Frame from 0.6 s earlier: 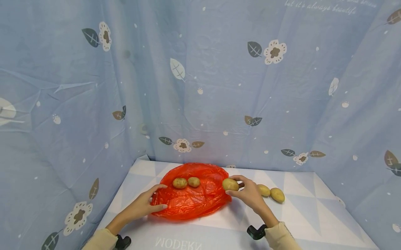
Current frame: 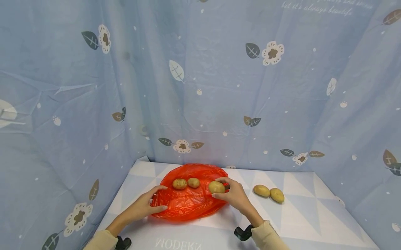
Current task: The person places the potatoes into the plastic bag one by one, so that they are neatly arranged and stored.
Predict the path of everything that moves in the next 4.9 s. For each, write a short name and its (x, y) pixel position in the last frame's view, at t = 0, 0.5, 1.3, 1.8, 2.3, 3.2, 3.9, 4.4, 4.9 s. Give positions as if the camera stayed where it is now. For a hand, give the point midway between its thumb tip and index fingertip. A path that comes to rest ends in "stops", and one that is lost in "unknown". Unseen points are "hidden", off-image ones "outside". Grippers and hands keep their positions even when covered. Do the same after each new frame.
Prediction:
yellow potato: (217, 187) (207, 187) (191, 189) (186, 192) (183, 192) (179, 194) stops
right hand: (212, 188) (202, 188) (185, 191) (181, 193) (177, 193) (174, 195) (175, 195) (187, 188) (207, 186)

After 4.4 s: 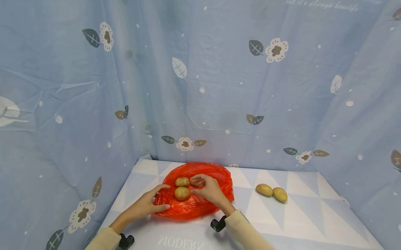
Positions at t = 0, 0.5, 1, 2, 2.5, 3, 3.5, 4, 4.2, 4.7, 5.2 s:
right hand: (190, 186) (210, 184) (235, 183) (273, 189) (282, 192) (283, 194) (279, 192) stops

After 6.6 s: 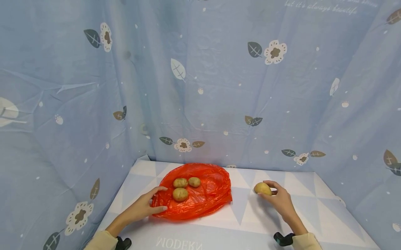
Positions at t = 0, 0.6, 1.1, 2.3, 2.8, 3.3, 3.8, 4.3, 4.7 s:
yellow potato: (264, 189) (254, 189) (247, 189) (231, 186) (222, 186) (212, 187) (204, 189) (199, 191) (196, 192)
right hand: (259, 188) (250, 188) (243, 188) (226, 186) (216, 187) (207, 188) (199, 189) (194, 191) (192, 192)

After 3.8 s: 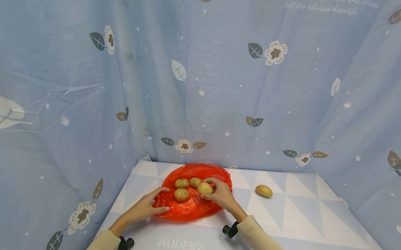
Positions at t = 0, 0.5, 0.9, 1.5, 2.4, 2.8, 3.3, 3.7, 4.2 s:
yellow potato: (205, 189) (200, 191) (198, 192) stops
right hand: (200, 189) (195, 191) (193, 192) (191, 193) (211, 182) (231, 184) (249, 188) (260, 193) (267, 196)

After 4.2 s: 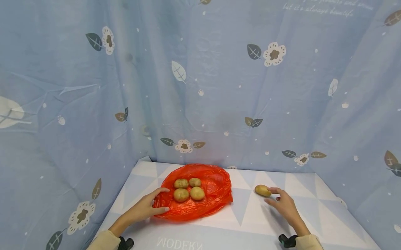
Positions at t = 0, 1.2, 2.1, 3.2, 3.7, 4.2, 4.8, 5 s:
yellow potato: (263, 191) (262, 191) (264, 192) (257, 183) (250, 182) (242, 180) (231, 181) (227, 181)
right hand: (266, 195) (260, 190) (262, 192) (253, 184) (247, 182) (238, 181) (227, 182) (222, 182)

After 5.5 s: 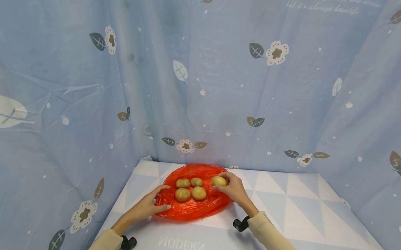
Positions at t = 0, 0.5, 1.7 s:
yellow potato: (219, 182) (213, 182) (210, 185)
right hand: (214, 182) (208, 183) (206, 185)

